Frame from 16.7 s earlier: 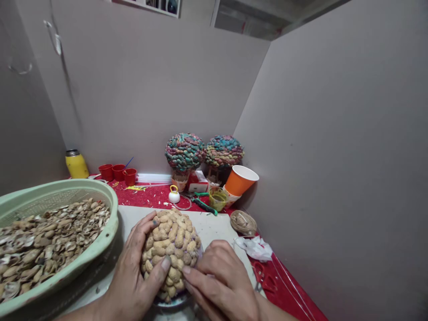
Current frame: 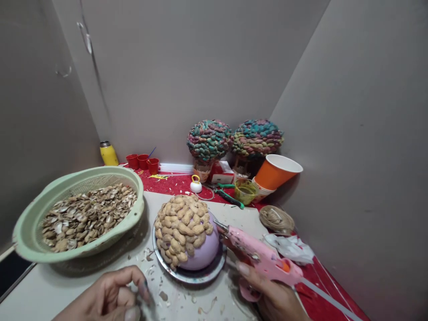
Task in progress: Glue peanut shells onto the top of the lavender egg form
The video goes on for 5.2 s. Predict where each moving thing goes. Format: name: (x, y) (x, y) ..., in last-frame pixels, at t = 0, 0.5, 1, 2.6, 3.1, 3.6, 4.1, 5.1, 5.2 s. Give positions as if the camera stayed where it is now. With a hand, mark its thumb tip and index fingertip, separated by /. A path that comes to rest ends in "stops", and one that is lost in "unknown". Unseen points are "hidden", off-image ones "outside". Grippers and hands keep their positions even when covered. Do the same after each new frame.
pink hot glue gun: (259, 257) (264, 258) (259, 256) (255, 253) (262, 249) (265, 280) outside outside outside
peanut shell half: hidden hidden hidden (140, 221) hidden hidden hidden outside outside
right hand: (239, 263)/(248, 289) (245, 271)/(244, 283) (242, 265)/(240, 276) (235, 259)/(242, 283) (239, 252)/(236, 271) unknown

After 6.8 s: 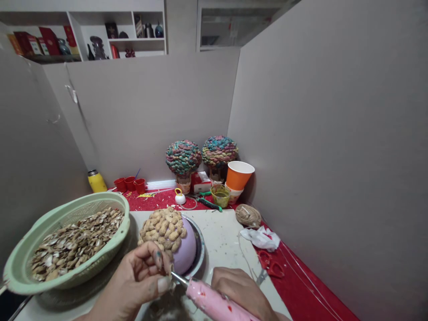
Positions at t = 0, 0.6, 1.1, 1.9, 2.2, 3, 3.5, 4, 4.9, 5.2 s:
pink hot glue gun: (218, 305) (214, 298) (214, 294) (213, 297) (213, 299) (214, 302) (215, 304) (217, 308) (214, 309) (213, 304)
peanut shell half: (171, 276) (171, 277) (169, 274) (167, 270) (166, 267) (165, 262) (166, 262) (168, 269) (166, 261) (165, 261)
left hand: (170, 279)/(161, 269) (172, 283)/(164, 272) (170, 278)/(158, 269) (165, 271)/(155, 263) (164, 270)/(153, 263) (165, 264)/(156, 255) (165, 265)/(158, 254) (169, 270)/(156, 262) (164, 264)/(152, 257) (163, 263)/(150, 257)
right hand: (233, 311)/(221, 314) (231, 306)/(225, 308) (221, 315)/(222, 307) (229, 311)/(228, 313) (221, 315)/(226, 315) (225, 306)/(228, 315) (223, 313)/(227, 315) outside/(225, 320) outside/(219, 320) outside/(220, 316)

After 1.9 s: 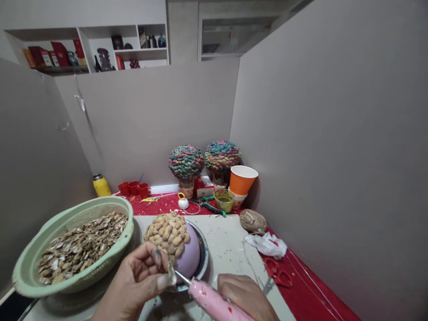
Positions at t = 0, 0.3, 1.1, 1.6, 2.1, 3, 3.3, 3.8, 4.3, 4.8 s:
pink hot glue gun: (218, 304) (218, 306) (219, 309) (220, 311) (222, 315) (219, 317) (217, 312) (232, 250) (228, 252) (205, 253)
peanut shell half: (171, 274) (170, 272) (169, 266) (170, 266) (173, 273) (170, 265) (170, 266) (119, 264) (112, 244) hidden
left hand: (169, 275)/(159, 267) (169, 274)/(157, 267) (169, 268)/(160, 259) (169, 269)/(162, 258) (174, 274)/(160, 266) (168, 268)/(156, 261) (168, 267)/(154, 261) (111, 270)/(97, 262) (110, 254)/(103, 249) (151, 241)/(153, 255)
right hand: (235, 318)/(233, 320) outside (230, 313)/outside (228, 320)/outside outside outside outside (220, 248)/(232, 256) (235, 260)/(235, 254) (186, 220)/(178, 214)

